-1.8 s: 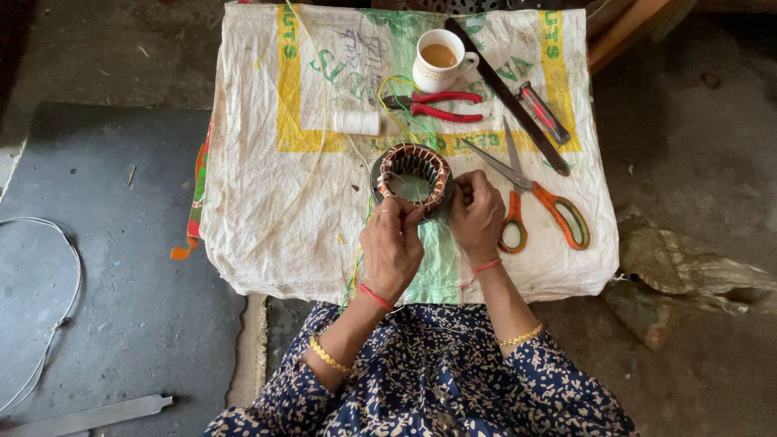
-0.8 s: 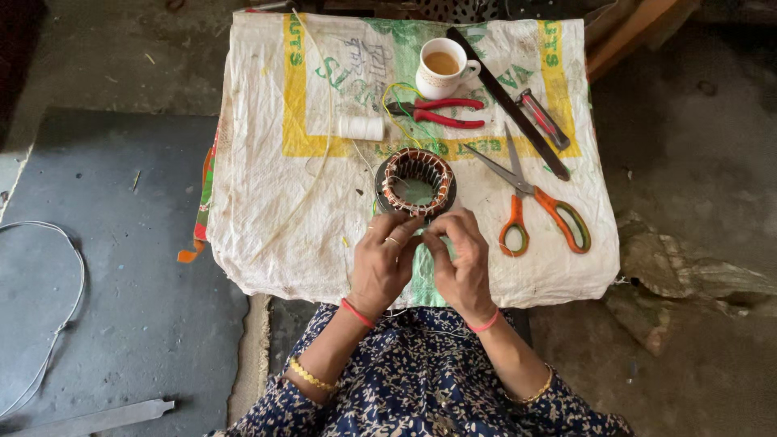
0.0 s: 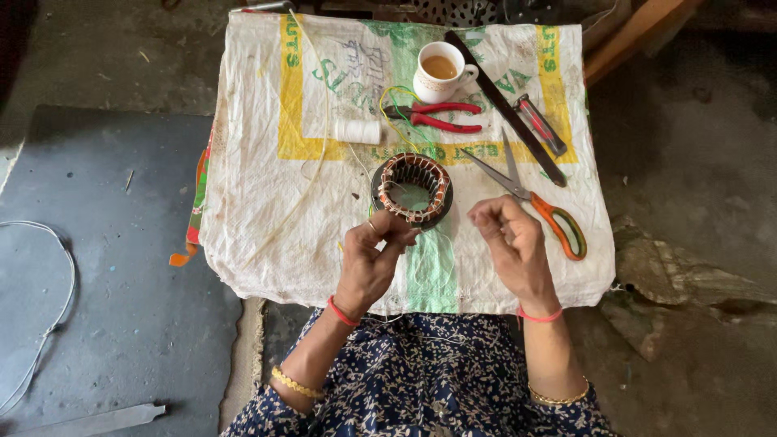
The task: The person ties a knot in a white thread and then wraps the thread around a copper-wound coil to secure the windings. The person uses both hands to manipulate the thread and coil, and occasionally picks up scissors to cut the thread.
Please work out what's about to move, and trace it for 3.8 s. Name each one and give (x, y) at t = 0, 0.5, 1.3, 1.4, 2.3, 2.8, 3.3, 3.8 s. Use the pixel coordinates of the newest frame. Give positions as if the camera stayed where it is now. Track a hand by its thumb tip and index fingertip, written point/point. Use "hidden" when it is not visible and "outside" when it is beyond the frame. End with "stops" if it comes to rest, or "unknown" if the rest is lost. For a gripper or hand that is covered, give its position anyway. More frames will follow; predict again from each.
white thread: (442, 235) (428, 210) (417, 201) (419, 203) (431, 225) (460, 215) (442, 241) (450, 233)
left hand: (413, 232)/(410, 234) (407, 198)/(410, 192) (425, 231)/(421, 213) (421, 226)/(421, 217) (419, 210)/(415, 208) (419, 204)/(412, 210) stops
right hand: (474, 218)/(475, 218) (414, 222)/(405, 223) (422, 185)/(420, 196) (424, 186)/(423, 201) (424, 259)/(419, 255) (491, 223)/(492, 236) (427, 270)/(441, 271) (471, 242)/(474, 232)

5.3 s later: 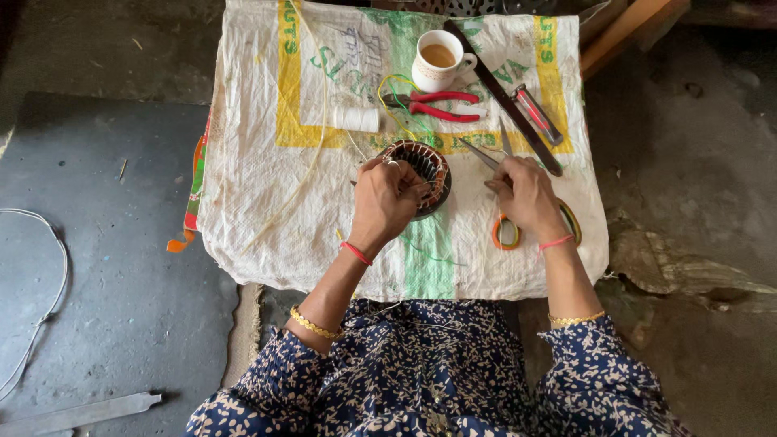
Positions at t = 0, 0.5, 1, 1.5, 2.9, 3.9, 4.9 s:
white thread: (461, 189) (452, 224) (463, 229) (512, 221) (475, 161) (494, 156) (466, 146)
right hand: (495, 183)/(503, 182) (460, 238)/(464, 212) (512, 272)/(508, 274) (522, 234)/(531, 232) (486, 160)/(487, 155) (464, 170)/(464, 155) (461, 121)/(463, 118)

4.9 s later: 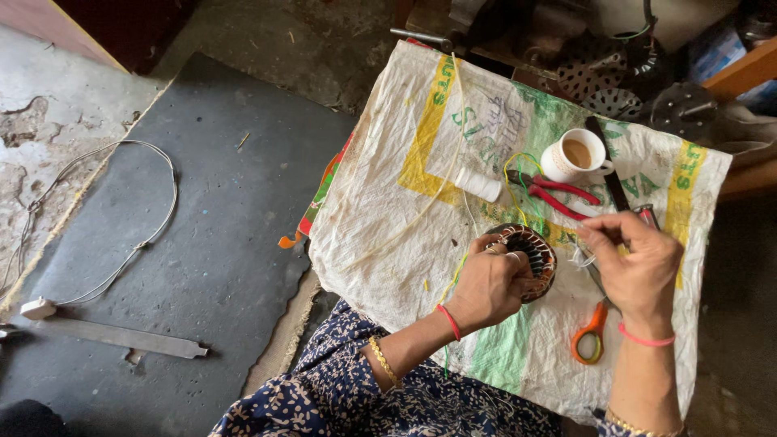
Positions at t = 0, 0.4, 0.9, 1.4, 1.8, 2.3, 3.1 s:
white thread: (583, 255) (552, 195) (505, 203) (495, 218) (500, 217) (540, 207) (524, 254)
left hand: (524, 282)/(523, 280) (526, 281)/(524, 278) (524, 279)/(522, 275) (510, 236)/(488, 208) (440, 201)/(438, 211) (346, 203)/(339, 210) (516, 261)/(498, 264)
right hand: (586, 229)/(589, 227) (533, 132)/(538, 123) (501, 185)/(504, 180) (496, 210)/(496, 205) (548, 213)/(549, 211) outside (513, 279)/(498, 255)

